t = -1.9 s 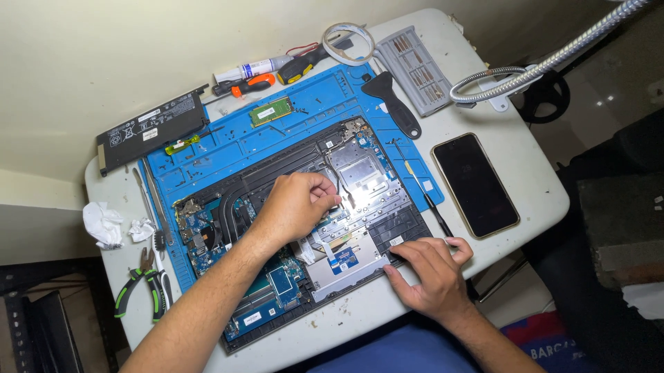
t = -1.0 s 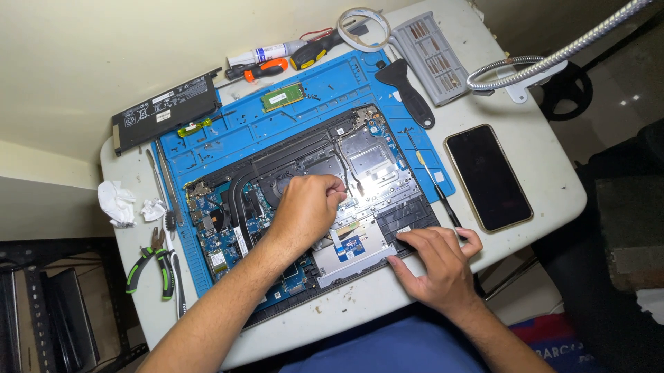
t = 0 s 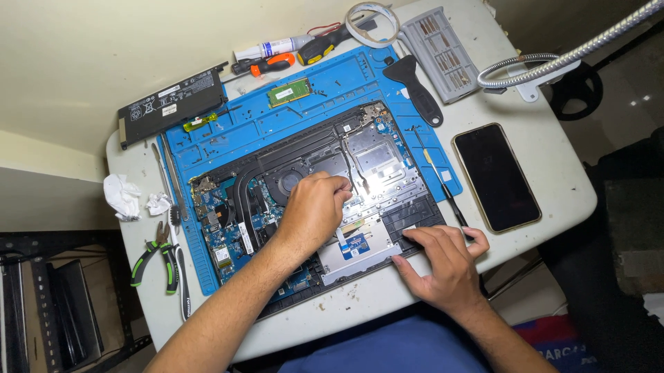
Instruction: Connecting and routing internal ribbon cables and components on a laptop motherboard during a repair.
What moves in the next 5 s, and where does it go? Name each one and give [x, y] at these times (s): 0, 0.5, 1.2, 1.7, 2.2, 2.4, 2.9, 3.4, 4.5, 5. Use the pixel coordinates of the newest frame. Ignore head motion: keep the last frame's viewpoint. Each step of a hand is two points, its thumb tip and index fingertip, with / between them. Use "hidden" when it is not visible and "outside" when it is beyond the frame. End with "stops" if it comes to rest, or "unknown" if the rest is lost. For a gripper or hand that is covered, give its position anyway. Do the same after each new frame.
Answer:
left hand: [348, 194]/[347, 192] [341, 207]/[337, 202] [341, 203]/[341, 201] [339, 201]/[340, 197] [338, 196]/[335, 187] [343, 181]/[342, 172] [343, 172]/[347, 166] [350, 182]/[345, 166] [336, 180]/[338, 169] [297, 251]/[300, 241]
right hand: [393, 252]/[407, 234] [374, 212]/[375, 203] [358, 197]/[359, 198] [356, 196]/[358, 198] [368, 176]/[364, 168] [365, 178]/[360, 170] [363, 175]/[354, 163] [365, 163]/[342, 155] [357, 157]/[353, 142] [361, 191]/[360, 173]

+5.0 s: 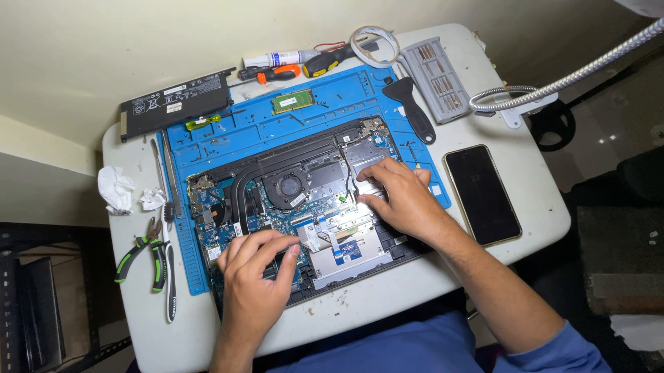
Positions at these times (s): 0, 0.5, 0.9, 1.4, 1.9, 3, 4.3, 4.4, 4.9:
left hand: [296, 251]/[299, 243] [299, 277]/[302, 270] [311, 253]/[313, 247] [348, 205]/[353, 202] [349, 205]/[351, 201] [328, 226]/[334, 211] [331, 255]/[330, 242] [331, 255]/[332, 242] [341, 217]/[344, 211]
right hand: [359, 199]/[358, 182] [348, 200]/[352, 190] [359, 190]/[360, 185] [372, 193]/[367, 176] [373, 195]/[368, 177] [363, 198]/[368, 168] [353, 198]/[367, 170] [352, 197]/[366, 169] [359, 200]/[361, 176]

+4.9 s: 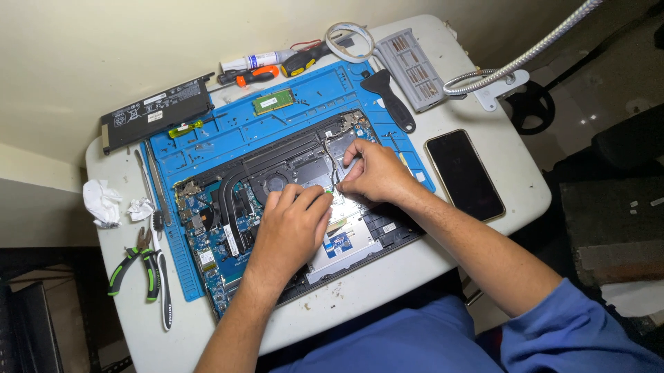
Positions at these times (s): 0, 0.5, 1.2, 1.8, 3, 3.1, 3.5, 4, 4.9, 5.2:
left hand: [328, 208]/[331, 202] [324, 200]/[333, 192] [322, 203]/[331, 194] [323, 203]/[326, 198] [257, 275]/[259, 266] [261, 274]/[262, 266] [274, 278]/[276, 271] [288, 282]/[289, 274] [334, 192]/[338, 189] [338, 190]/[339, 187]
right hand: [344, 190]/[345, 167] [346, 187]/[344, 172] [339, 191]/[344, 172] [341, 189]/[343, 172] [339, 219]/[338, 191] [338, 223]/[338, 192] [359, 197]/[354, 174] [352, 207]/[340, 194] [350, 190]/[354, 193] [350, 189]/[354, 192]

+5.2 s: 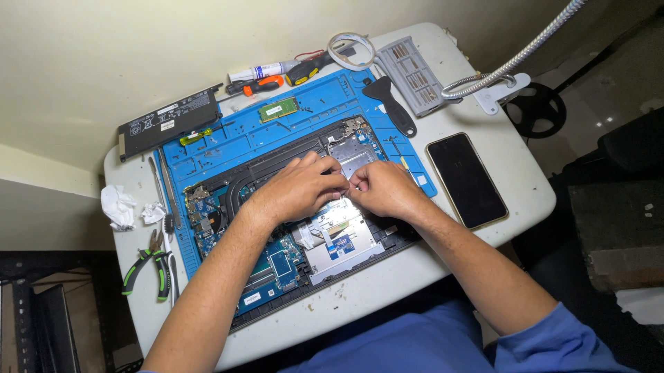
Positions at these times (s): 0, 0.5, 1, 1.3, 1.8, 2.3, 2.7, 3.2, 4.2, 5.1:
left hand: [341, 194]/[342, 191] [330, 201]/[333, 194] [331, 204]/[331, 197] [325, 206]/[326, 199] [322, 211]/[323, 203] [327, 210]/[326, 203] [330, 210]/[330, 202] [328, 210]/[328, 202] [332, 205]/[331, 201] [334, 201]/[335, 197]

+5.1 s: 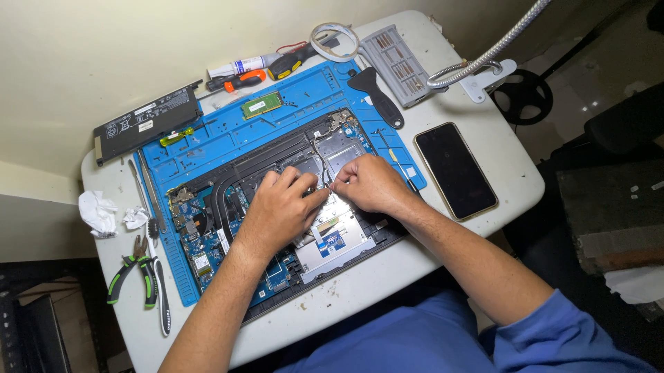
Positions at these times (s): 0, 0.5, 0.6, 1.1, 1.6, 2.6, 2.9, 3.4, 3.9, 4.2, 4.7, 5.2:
left hand: [321, 198]/[323, 194] [320, 198]/[324, 194] [322, 199]/[325, 194] [313, 199]/[321, 193] [299, 220]/[304, 217] [308, 193]/[323, 191] [307, 193]/[321, 190] [312, 194]/[324, 189] [310, 196]/[324, 191] [314, 197]/[324, 191] [314, 203]/[321, 195] [315, 207]/[321, 196]

